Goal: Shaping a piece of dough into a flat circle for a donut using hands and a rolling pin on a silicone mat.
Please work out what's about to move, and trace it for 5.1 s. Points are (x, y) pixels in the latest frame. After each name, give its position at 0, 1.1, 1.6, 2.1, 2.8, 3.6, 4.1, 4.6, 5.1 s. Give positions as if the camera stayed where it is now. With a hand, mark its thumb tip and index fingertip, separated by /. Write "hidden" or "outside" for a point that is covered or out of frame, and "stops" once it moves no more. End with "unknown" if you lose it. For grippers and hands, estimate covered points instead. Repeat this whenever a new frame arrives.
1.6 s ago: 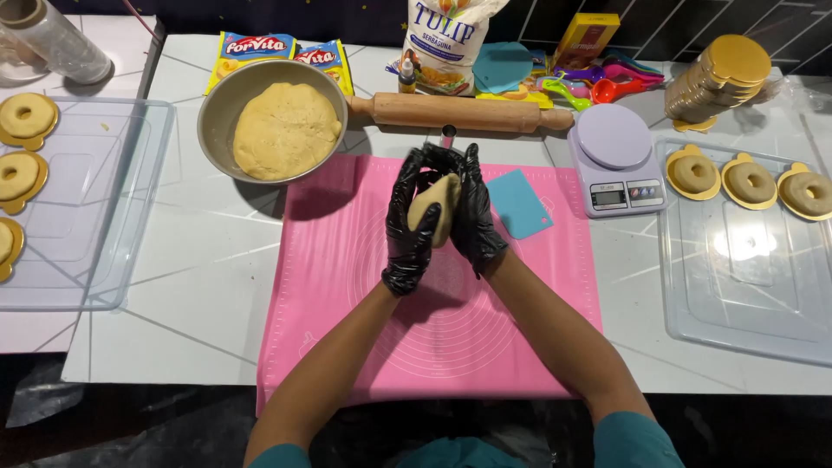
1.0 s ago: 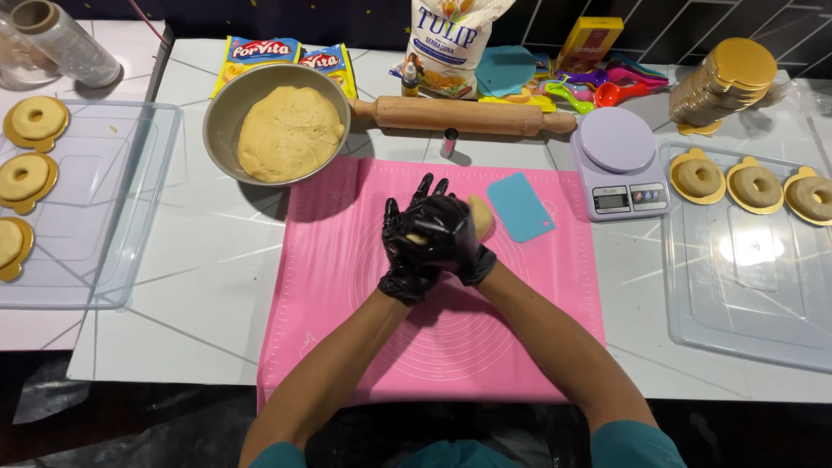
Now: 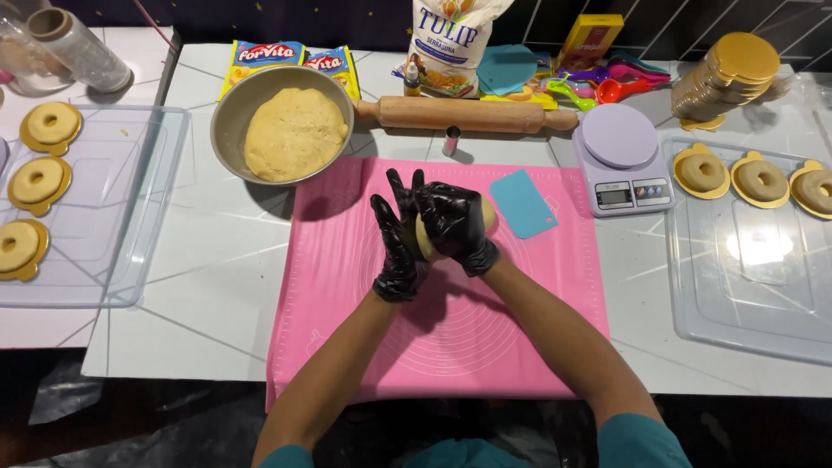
large dough ball: (429, 234) (426, 250) (429, 212) (426, 241) (426, 256) (420, 240) (283, 142) (273, 160) (273, 160)
small dough piece: (486, 213) (486, 213) (486, 213) (486, 213) (486, 213) (486, 213) (486, 213) (479, 208) (459, 206)
left hand: (380, 204)/(402, 171) (389, 198)/(418, 177) (411, 184)/(441, 178) (405, 189)/(432, 176) (412, 194)/(462, 187) (388, 194)/(424, 170) (270, 90)/(254, 64) (410, 156)/(397, 145) (401, 169)/(398, 163)
right hand: (419, 199)/(422, 217) (446, 237)/(437, 210) (451, 167)/(454, 154) (414, 206)/(411, 215) (476, 218)/(469, 205) (459, 205)/(453, 186) (486, 177)/(497, 138) (469, 189)/(456, 185) (460, 184)/(442, 180)

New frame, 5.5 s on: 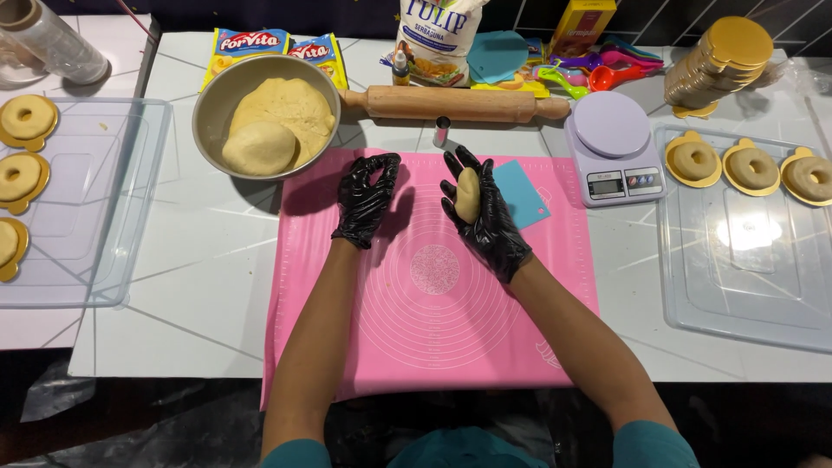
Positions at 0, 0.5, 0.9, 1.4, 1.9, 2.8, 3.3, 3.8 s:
small dough piece: (467, 195) (464, 202) (464, 195) (455, 239) (454, 243) (452, 248) (452, 248) (457, 255)
wooden rolling pin: (451, 104) (451, 104) (451, 104) (451, 104) (451, 104) (461, 88) (471, 215) (464, 241)
left hand: (400, 160)/(394, 155) (399, 159)/(393, 155) (399, 158)/(391, 155) (395, 162)/(389, 160) (396, 160)/(389, 160) (388, 162)/(392, 165) (429, 187)/(391, 152) (449, 209)/(406, 165)
right hand: (484, 159)/(458, 152) (481, 168)/(453, 163) (470, 180)/(457, 199) (422, 200)/(429, 138) (403, 204)/(426, 132) (474, 106)/(492, 71) (485, 216)/(500, 166) (471, 274)/(486, 223)

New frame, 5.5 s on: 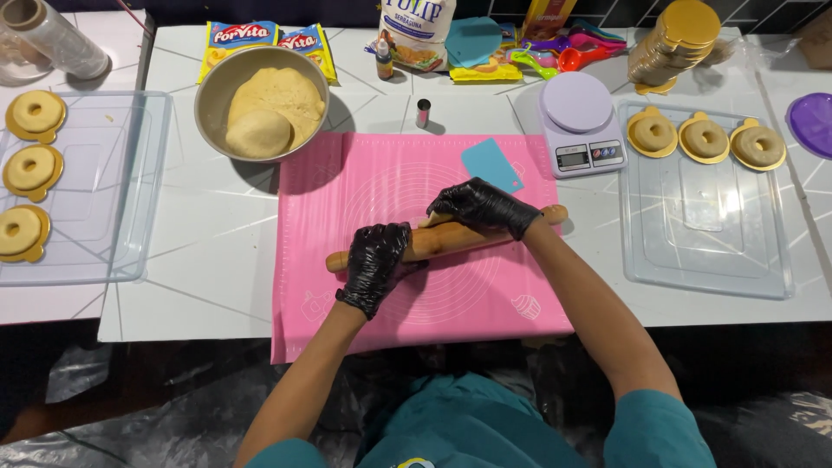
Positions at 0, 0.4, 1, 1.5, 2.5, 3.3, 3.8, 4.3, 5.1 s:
small dough piece: (438, 218) (436, 223) (433, 206) (434, 212) (435, 221) (434, 191) (440, 231) (441, 212) (435, 197)
wooden rolling pin: (446, 238) (446, 249) (442, 250) (441, 199) (440, 196) (440, 180) (443, 238) (444, 239) (440, 217)
left hand: (421, 269)/(405, 226) (414, 274)/(407, 230) (408, 240)/(392, 235) (411, 220)/(397, 185) (407, 184)/(382, 182) (397, 143)/(379, 148) (406, 255)/(395, 218) (403, 270)/(394, 225) (400, 235)/(388, 208)
right hand: (431, 209)/(427, 210) (438, 223)/(422, 207) (427, 216)/(421, 204) (455, 206)/(477, 186) (454, 184)/(475, 173) (454, 148)/(484, 114) (462, 252)/(463, 201) (438, 195)/(435, 202) (469, 216)/(474, 192)

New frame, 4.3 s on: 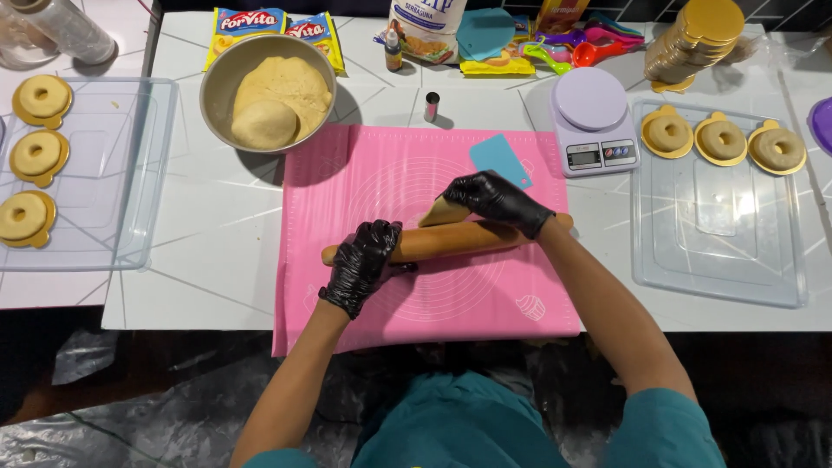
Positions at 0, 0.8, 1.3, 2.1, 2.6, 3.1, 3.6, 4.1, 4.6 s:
small dough piece: (445, 211) (440, 195) (439, 194) (446, 209) (437, 223) (442, 152) (440, 187) (440, 195) (439, 200)
wooden rolling pin: (447, 239) (444, 217) (450, 214) (447, 194) (448, 235) (447, 260) (441, 219) (441, 183) (442, 174)
left hand: (404, 269)/(397, 223) (403, 234)/(391, 206) (416, 237)/(402, 192) (413, 181)/(396, 151) (408, 260)/(396, 220) (400, 260)/(397, 238) (401, 241)/(390, 200) (410, 206)/(393, 168) (403, 158)/(385, 156)
right hand: (443, 194)/(439, 201) (474, 216)/(480, 192) (476, 226)/(488, 181) (475, 185)/(492, 150) (440, 234)/(430, 197) (434, 159)/(430, 152) (467, 218)/(471, 199) (470, 192)/(481, 161) (467, 158)/(486, 131)

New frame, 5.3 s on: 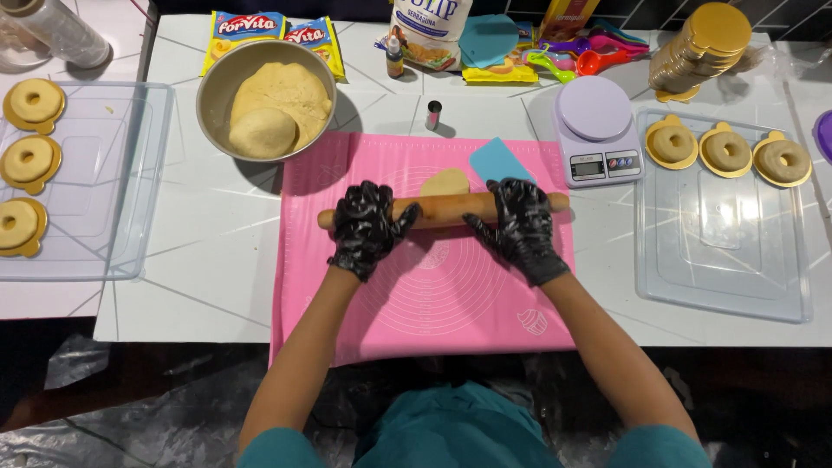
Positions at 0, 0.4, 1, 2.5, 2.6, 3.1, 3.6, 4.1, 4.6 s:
small dough piece: (445, 190) (443, 207) (443, 196) (447, 191) (447, 193) (443, 206) (444, 205) (447, 192) (442, 203)
wooden rolling pin: (443, 211) (443, 176) (443, 224) (448, 219) (449, 225) (446, 176) (446, 174) (448, 223) (443, 173)
left hand: (412, 210)/(385, 190) (396, 123)/(385, 129) (406, 228)/(385, 201) (412, 229)/(391, 195) (415, 240)/(394, 204) (409, 134)/(382, 101) (407, 131)/(379, 93) (412, 239)/(390, 195) (411, 144)/(381, 106)
right hand: (470, 217)/(489, 177) (471, 139)/(489, 128) (476, 243)/(499, 199) (493, 233)/(505, 194) (496, 243)/(507, 205) (473, 141)/(502, 110) (481, 142)/(503, 110) (491, 246)/(503, 203) (472, 146)/(500, 111)

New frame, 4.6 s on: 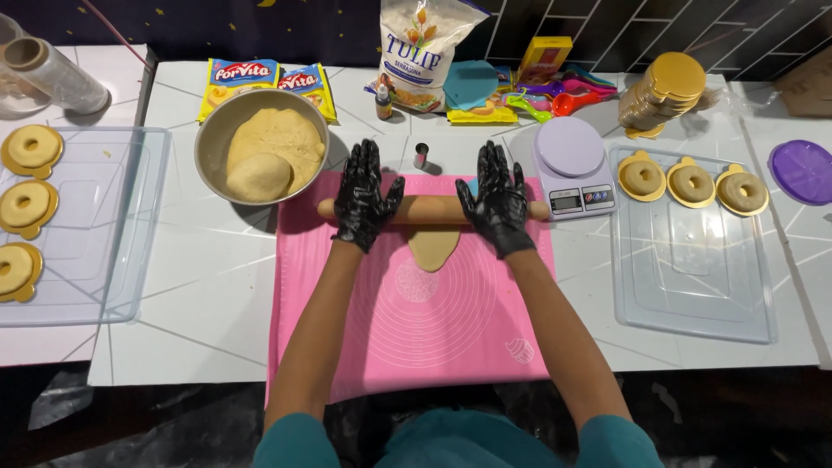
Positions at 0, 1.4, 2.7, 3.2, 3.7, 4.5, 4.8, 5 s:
small dough piece: (433, 238) (434, 242) (438, 243) (443, 223) (437, 233) (424, 244) (425, 254) (424, 251)
wooden rolling pin: (433, 209) (439, 207) (438, 245) (444, 255) (433, 293) (421, 277) (425, 221) (424, 228)
left hand: (402, 183)/(374, 149) (414, 168)/(375, 141) (398, 268)/(381, 237) (405, 252)/(399, 248) (401, 312)/(383, 274) (390, 296)/(373, 261) (396, 246)/(387, 207) (396, 252)/(383, 216)
right hand: (459, 185)/(484, 152) (450, 174)/(484, 143) (447, 273)/(445, 225) (458, 220)/(453, 208) (433, 189)/(431, 188) (455, 291)/(451, 251) (454, 240)/(467, 207) (456, 248)/(460, 203)

